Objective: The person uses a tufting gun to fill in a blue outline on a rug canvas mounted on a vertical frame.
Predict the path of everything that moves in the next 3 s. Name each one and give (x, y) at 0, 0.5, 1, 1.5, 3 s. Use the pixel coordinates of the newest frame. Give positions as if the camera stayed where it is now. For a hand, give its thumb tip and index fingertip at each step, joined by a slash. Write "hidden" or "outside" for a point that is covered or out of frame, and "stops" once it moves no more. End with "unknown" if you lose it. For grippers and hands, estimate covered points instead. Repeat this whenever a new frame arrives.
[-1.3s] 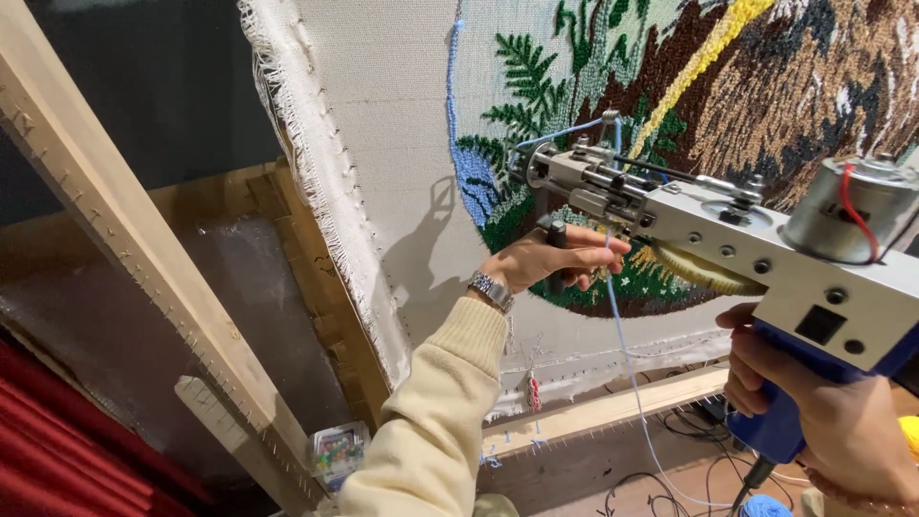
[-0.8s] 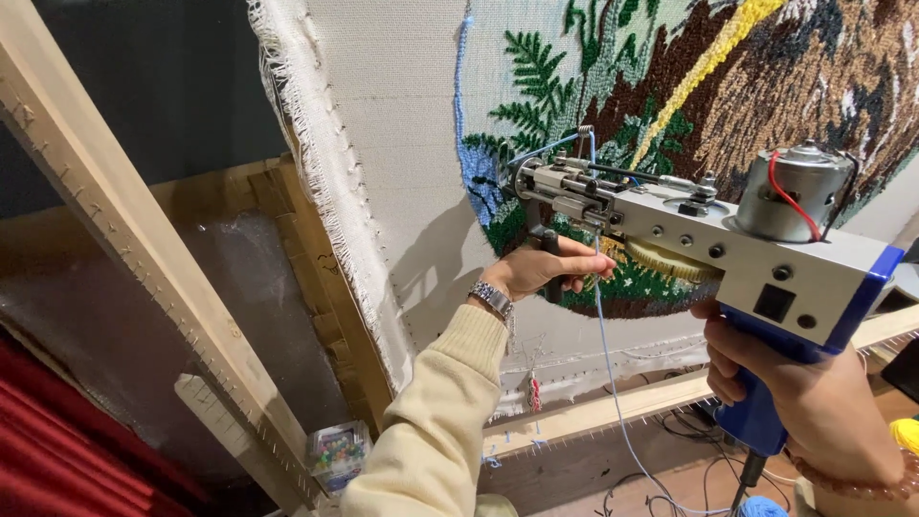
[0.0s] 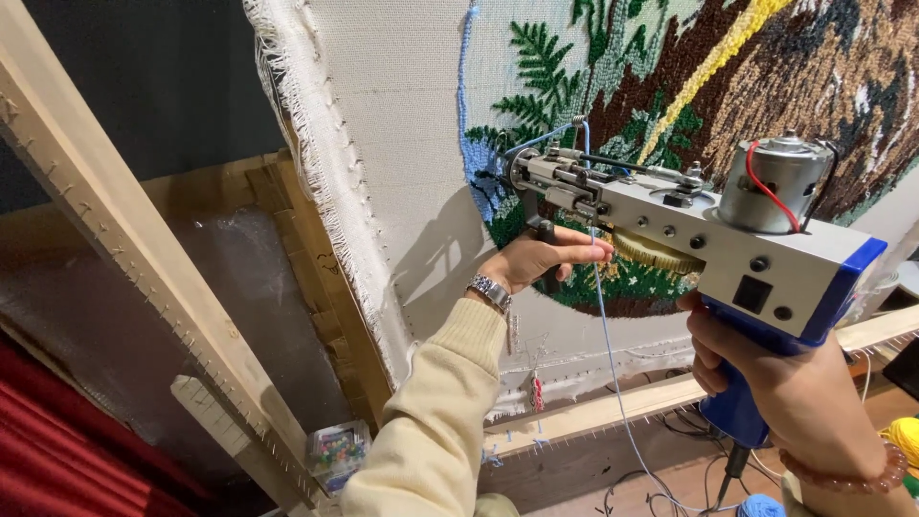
silver and blue tufting gun: (692, 230) (651, 224) (651, 230) (661, 214) (767, 259)
left hand: (600, 254)/(613, 252) (575, 225)/(581, 229) (571, 227)/(573, 226) (571, 212)/(576, 217) (602, 268)/(635, 249)
right hand: (688, 316)/(688, 306) (636, 313)/(632, 301) (634, 316)/(622, 306) (637, 302)/(626, 296) (765, 363)/(743, 339)

